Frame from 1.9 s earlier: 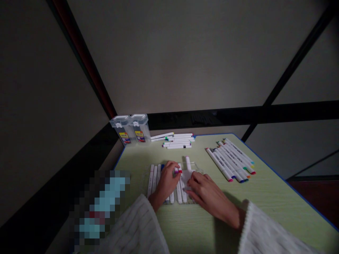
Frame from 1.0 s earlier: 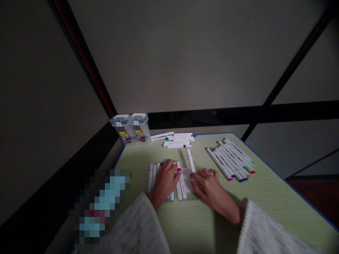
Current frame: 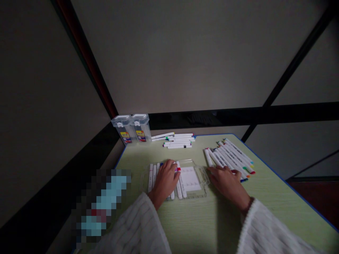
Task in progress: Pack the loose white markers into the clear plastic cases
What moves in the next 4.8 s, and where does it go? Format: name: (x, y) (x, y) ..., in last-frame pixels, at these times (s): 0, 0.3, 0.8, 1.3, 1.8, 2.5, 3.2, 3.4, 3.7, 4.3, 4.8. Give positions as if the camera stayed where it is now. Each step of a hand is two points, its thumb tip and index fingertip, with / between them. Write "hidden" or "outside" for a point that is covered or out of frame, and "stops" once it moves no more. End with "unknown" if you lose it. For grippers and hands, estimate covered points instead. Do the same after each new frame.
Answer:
left hand: (179, 173)/(180, 168) (179, 172)/(180, 168) (179, 173)/(180, 168) (179, 172)/(180, 168) (179, 172)/(180, 166) (178, 168)/(181, 166) (180, 164)/(176, 155) (180, 163)/(176, 155) (180, 162)/(175, 153) (179, 159)/(175, 152) (179, 158)/(176, 150)
right hand: (212, 174)/(208, 171) (212, 175)/(208, 170) (214, 175)/(211, 170) (212, 175)/(209, 172) (206, 175)/(201, 172) (204, 175)/(200, 172) (204, 174)/(203, 167) (204, 173)/(205, 167) (205, 173)/(206, 167) (202, 175)/(198, 169) (199, 176)/(195, 173)

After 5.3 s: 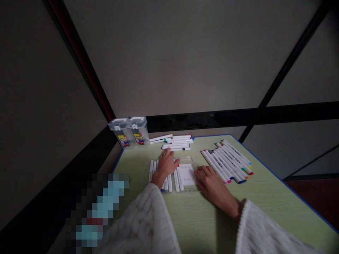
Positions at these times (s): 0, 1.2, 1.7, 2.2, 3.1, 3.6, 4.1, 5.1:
white marker with black band: (179, 149) (180, 152) (176, 154) (179, 160) (191, 166) (187, 161) (185, 163) (186, 168)
left hand: (178, 159)/(175, 155) (175, 158)/(180, 158) (168, 158)/(173, 158) (169, 167)/(172, 166) (186, 180)/(185, 175) (188, 180)/(190, 175) (189, 178)/(189, 175) (191, 177)/(191, 184)
right hand: (198, 178)/(194, 175) (198, 180)/(194, 176) (198, 180)/(194, 176) (197, 181)/(189, 172) (194, 186)/(186, 172) (193, 186)/(185, 174) (192, 186)/(185, 173) (192, 188)/(183, 174)

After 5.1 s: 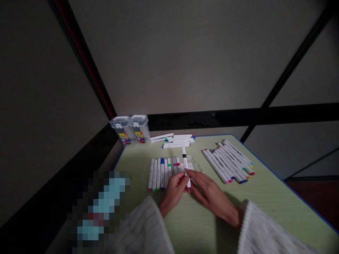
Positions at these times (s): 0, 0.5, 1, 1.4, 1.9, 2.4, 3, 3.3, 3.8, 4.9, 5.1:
white marker with black band: (186, 167) (187, 172) (187, 173) (183, 172) stops
left hand: (192, 176)/(192, 182) (192, 177)/(191, 187) (188, 176)/(191, 185) (172, 173)/(179, 168) (174, 176)/(182, 169) (178, 177)/(186, 171) (178, 180)/(187, 176) (177, 179)/(187, 172) (176, 180)/(186, 173) (179, 179)/(183, 169) (179, 178)/(184, 170)
right hand: (192, 187)/(184, 173) (191, 187)/(185, 175) (190, 184)/(185, 173) (184, 187)/(180, 174) (185, 188)/(180, 174) (186, 185)/(180, 175) (186, 185)/(181, 175) (186, 186)/(181, 177) (186, 187)/(182, 180) (186, 194)/(181, 178) (186, 193)/(181, 178)

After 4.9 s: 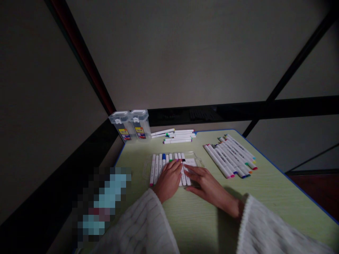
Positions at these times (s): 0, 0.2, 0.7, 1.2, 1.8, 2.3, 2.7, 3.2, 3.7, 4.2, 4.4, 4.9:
white marker with purple ends: (177, 140) (177, 140) (177, 140) (177, 140) (177, 140) (178, 141) (178, 141) (177, 144) (177, 144) (178, 144) (182, 148) (184, 152)
left hand: (181, 174)/(185, 164) (181, 174)/(185, 165) (180, 175)/(186, 167) (180, 172)/(186, 168) (171, 152)/(175, 149) (171, 147)/(173, 141) (170, 146)/(173, 143) (171, 145)/(168, 142) (171, 145)/(168, 142) (168, 145)/(168, 144) (171, 150)/(169, 150) (171, 153)/(171, 156)

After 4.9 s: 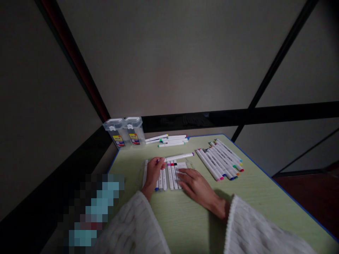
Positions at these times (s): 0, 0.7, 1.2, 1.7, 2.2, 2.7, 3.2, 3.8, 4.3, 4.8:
white marker with purple ends: (176, 157) (177, 161) (177, 163) (178, 163) (177, 163) (176, 164) (176, 163) (177, 163) (177, 163) (180, 164)
right hand: (181, 183)/(176, 178) (194, 170)/(192, 168) (192, 164)/(190, 161) (191, 166)/(190, 163) (190, 167)/(188, 163) (188, 170)/(186, 165) (189, 168)/(187, 168) (193, 164)/(192, 173) (193, 165)/(192, 170) (196, 163)/(198, 173)

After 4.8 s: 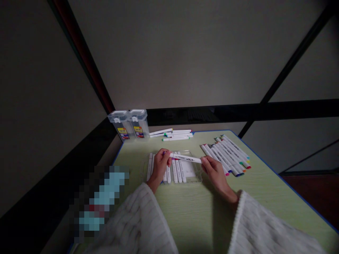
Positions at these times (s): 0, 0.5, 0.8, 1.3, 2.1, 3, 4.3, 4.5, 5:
white marker with purple ends: (185, 158) (182, 158) (179, 161) (181, 163) (182, 164) (186, 170) stops
left hand: (171, 151)/(171, 156) (170, 150)/(169, 153) (172, 152)/(168, 148) (184, 164)/(174, 145) (184, 164)/(176, 146) (184, 165)/(189, 162) (183, 166)/(186, 167) (183, 166)/(186, 167) (184, 165)/(187, 163)
right hand: (201, 158)/(203, 168) (198, 161)/(194, 163) (189, 172)/(184, 170) (187, 176)/(181, 168) (186, 175)/(182, 172) (188, 173)/(182, 167) stops

